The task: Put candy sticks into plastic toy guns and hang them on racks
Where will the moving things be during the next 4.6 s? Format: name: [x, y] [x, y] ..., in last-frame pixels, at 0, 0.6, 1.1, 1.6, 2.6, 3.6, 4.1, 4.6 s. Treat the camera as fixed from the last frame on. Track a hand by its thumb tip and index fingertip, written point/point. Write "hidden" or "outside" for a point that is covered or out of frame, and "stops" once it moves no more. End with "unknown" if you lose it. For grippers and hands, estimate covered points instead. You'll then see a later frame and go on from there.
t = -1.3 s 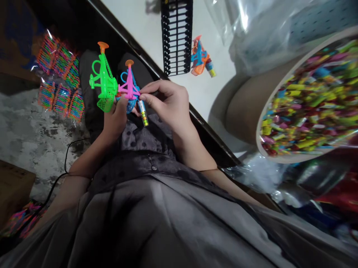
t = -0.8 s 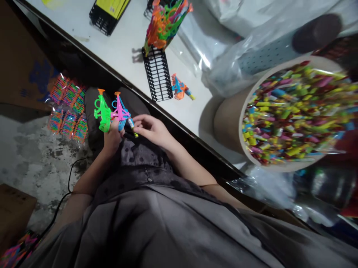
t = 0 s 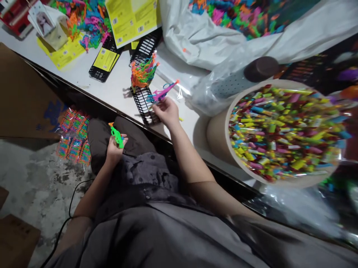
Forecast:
green toy gun with orange tip: [116, 136] [125, 98] [131, 95] [133, 90] [133, 86] [132, 83] [133, 82] [133, 85]
pink and blue toy gun: [161, 95] [159, 81] [158, 86] [149, 83] stops
left hand: [126, 141]/[123, 137] [130, 101]/[126, 99] [135, 94]/[130, 92] [136, 92]/[133, 91] [135, 91]/[131, 90] [133, 89]/[129, 88] [134, 87]/[130, 88] [135, 90]/[130, 89]
right hand: [151, 107]/[156, 105] [151, 88]/[152, 85] [150, 92]/[153, 89] [144, 88]/[148, 83] [145, 87]/[149, 83] [146, 85]/[148, 85] [146, 83]/[148, 84] [147, 87]/[149, 84]

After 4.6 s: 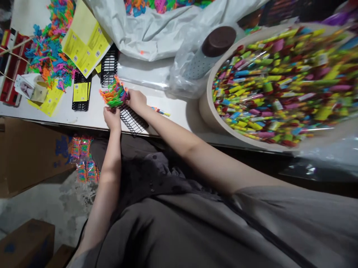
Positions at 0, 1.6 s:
right hand: [126, 100]/[127, 96] [256, 111]/[255, 109]

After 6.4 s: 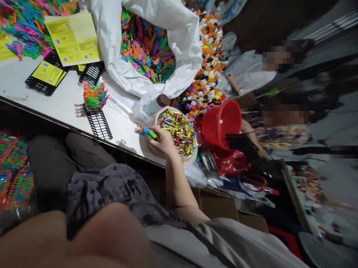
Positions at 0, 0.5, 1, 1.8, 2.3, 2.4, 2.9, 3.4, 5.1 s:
orange toy gun with blue launcher: hidden [69, 175] [77, 164] [100, 178] [70, 173] [71, 174] [73, 165] [64, 171] [83, 164]
blue toy gun with orange launcher: [143, 131] hidden hidden [115, 131] stops
green toy gun with pink launcher: [151, 134] [124, 126] [115, 118] [99, 159] [80, 159] [82, 160] [92, 172] [83, 168] [96, 170]
yellow candy stick: hidden hidden hidden hidden [106, 160] [104, 158] [107, 159] [98, 165] [108, 166]
yellow-green candy stick: hidden hidden hidden hidden [111, 161] [111, 159] [111, 160] [103, 167] hidden
right hand: [148, 136]/[145, 130] [122, 130]/[124, 124] [114, 122]/[116, 117] [98, 170]/[94, 155] [100, 166]/[90, 154] [99, 164]/[92, 149] [98, 163]/[99, 162] [90, 168]/[92, 167] unknown

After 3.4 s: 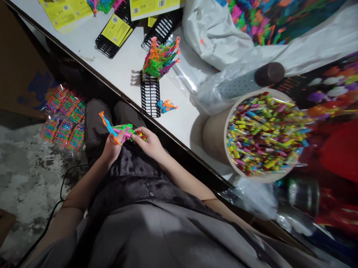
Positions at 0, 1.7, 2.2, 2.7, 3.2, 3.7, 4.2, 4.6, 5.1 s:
orange toy gun with blue launcher: [110, 130] [126, 129] [119, 130] [104, 126] [117, 125] [111, 125] [107, 134] [109, 133] [114, 134]
blue toy gun with orange launcher: [166, 106] [166, 106] [166, 106] [166, 106] [173, 110] [169, 122] [176, 116] [135, 129] [143, 133]
green toy gun with pink launcher: [125, 132] [135, 139] [129, 139] [117, 133] [127, 135] [123, 133] [125, 134] [129, 135] [133, 140]
yellow candy stick: [139, 135] [147, 139] [142, 137] [131, 131] [138, 140] [136, 137] [138, 142] [142, 147] [141, 156]
left hand: [126, 131]/[127, 129] [139, 134]/[129, 135] [132, 133]/[124, 135] [122, 133]/[115, 129] [130, 134]/[127, 130] [128, 133]/[126, 131] [129, 134]/[129, 129] [131, 134]/[134, 132] [137, 140]/[139, 137]

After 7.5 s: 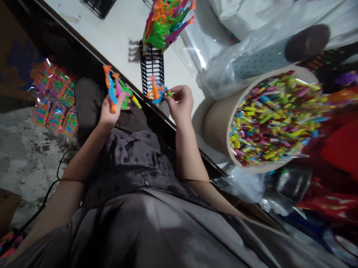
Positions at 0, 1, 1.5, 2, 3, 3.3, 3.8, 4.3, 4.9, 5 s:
orange toy gun with blue launcher: [111, 89] [123, 64] [129, 50] [150, 45] [147, 46] [149, 43] [149, 44] [151, 44] [156, 60] hidden
blue toy gun with orange launcher: [157, 91] [172, 58] [168, 54] [167, 50] [165, 50] [167, 49] [168, 49] [168, 51] [181, 57] hidden
green toy gun with pink launcher: [123, 92] [121, 39] stops
yellow candy stick: [136, 102] [125, 57] stops
black plastic rack holding toy guns: [153, 65] [153, 65] [153, 65] [153, 65] [153, 65] [153, 65] [153, 65] [153, 65] [165, 81] [163, 77]
right hand: [165, 95]/[167, 93] [164, 57]/[164, 58] [160, 55]/[163, 56] [158, 52]/[160, 56] [161, 54]/[160, 58] [162, 54]/[161, 59] [161, 52]/[162, 58] [159, 63]/[162, 60] [174, 75]/[173, 71] [168, 81]/[169, 76]

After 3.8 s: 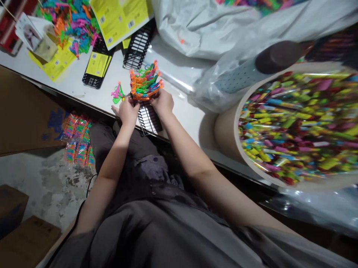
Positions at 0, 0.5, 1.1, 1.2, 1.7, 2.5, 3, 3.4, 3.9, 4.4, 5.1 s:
orange toy gun with blue launcher: [138, 93] [140, 93] [146, 102] hidden hidden hidden hidden hidden hidden hidden hidden
blue toy gun with orange launcher: [155, 91] [156, 91] [168, 93] hidden hidden hidden hidden hidden hidden hidden hidden
black plastic rack holding toy guns: [147, 111] [147, 111] [159, 114] [157, 111] [162, 118] [165, 115] [166, 115] [161, 113] stops
left hand: [138, 103]/[135, 102] [140, 101]/[136, 100] [146, 114]/[145, 115] [132, 120]/[133, 120] [95, 138]/[97, 136] [101, 132]/[102, 130] [99, 134]/[98, 130] [92, 137]/[90, 137] [96, 149]/[97, 150] [90, 156]/[93, 156] [96, 157]/[95, 155]
right hand: [150, 95]/[153, 97] [151, 101]/[154, 97] [167, 106]/[166, 103] [163, 112]/[164, 107] [153, 109]/[157, 112] [153, 108]/[156, 111] [151, 111]/[152, 109] [173, 143]/[168, 138] [268, 147]/[263, 136] [252, 140]/[244, 134] [257, 148]/[259, 133]

